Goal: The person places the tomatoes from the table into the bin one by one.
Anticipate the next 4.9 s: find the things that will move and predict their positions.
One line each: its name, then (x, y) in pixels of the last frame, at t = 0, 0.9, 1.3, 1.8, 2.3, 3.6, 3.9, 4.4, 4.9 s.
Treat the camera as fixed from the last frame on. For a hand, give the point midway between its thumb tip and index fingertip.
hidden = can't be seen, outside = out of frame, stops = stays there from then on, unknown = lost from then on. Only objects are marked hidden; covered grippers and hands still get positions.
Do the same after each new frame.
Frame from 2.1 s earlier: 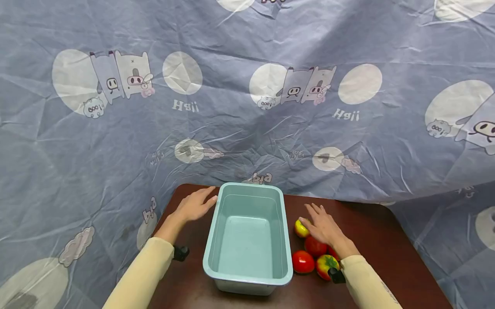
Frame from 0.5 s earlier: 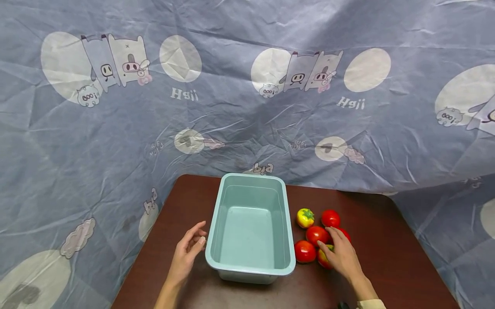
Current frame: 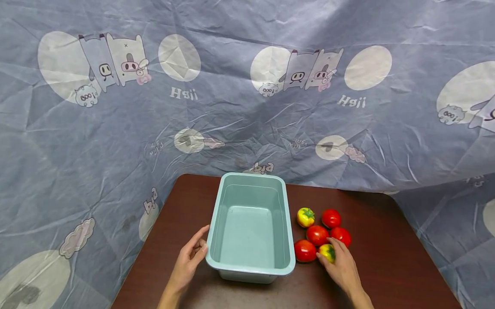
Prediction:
red and yellow tomato: (327, 254) (326, 257) (326, 255) (327, 242) (313, 229) (271, 215) (240, 233) stops
right hand: (328, 247) (333, 256) (333, 254) (333, 243) (319, 230) (288, 219) (291, 219) (320, 217) (346, 222)

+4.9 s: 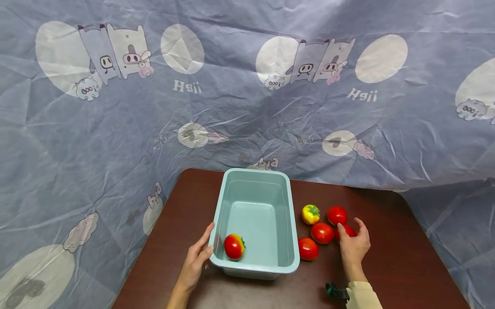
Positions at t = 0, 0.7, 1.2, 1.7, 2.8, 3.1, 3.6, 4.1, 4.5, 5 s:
red and yellow tomato: (346, 233) (346, 236) (348, 236) (340, 225) (306, 209) (297, 208) (288, 209) (250, 212) stops
right hand: (353, 221) (353, 233) (354, 232) (345, 222) (313, 205) (304, 204) (296, 206) (309, 212) (312, 228) (310, 240)

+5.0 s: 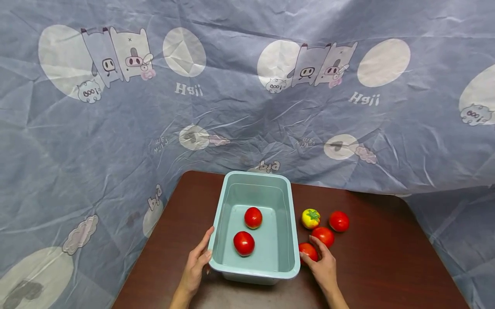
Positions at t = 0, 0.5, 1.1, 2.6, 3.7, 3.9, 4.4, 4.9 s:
red and yellow tomato: (308, 253) (308, 255) (311, 244) (286, 222) (265, 252) stops
right hand: (311, 245) (311, 251) (318, 239) (296, 217) (321, 222) (325, 224) (330, 231) (328, 234)

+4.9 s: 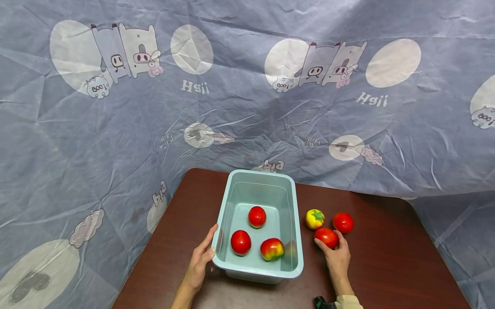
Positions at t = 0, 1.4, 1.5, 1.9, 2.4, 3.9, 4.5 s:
red and yellow tomato: (326, 238) (318, 218) (316, 217) (302, 217) (277, 228) (260, 235) (260, 235)
right hand: (332, 235) (325, 215) (323, 214) (309, 213) (300, 215) (324, 220) (321, 220)

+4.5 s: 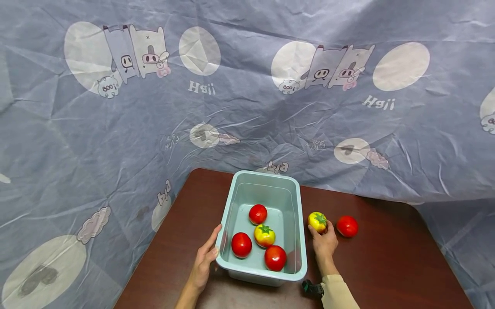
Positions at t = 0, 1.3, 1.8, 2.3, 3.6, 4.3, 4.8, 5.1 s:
yellow-topped tomato: (317, 222) (312, 203) (299, 203) (275, 222) stops
right hand: (325, 223) (320, 204) (308, 203) (306, 204) (355, 217) (358, 225) stops

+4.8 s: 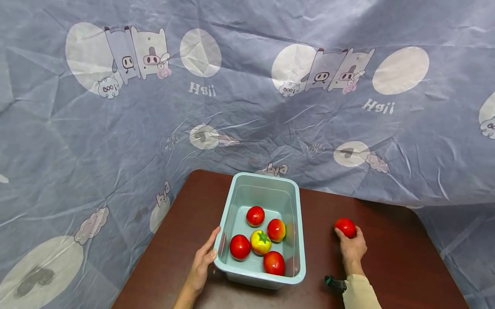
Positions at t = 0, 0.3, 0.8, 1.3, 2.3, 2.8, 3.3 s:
red and yellow tomato: (345, 227) (347, 227) (339, 214) (326, 205) (288, 204) (247, 255) (247, 255)
right hand: (354, 228) (356, 226) (348, 215) (334, 204) (298, 204) (293, 209) (299, 210)

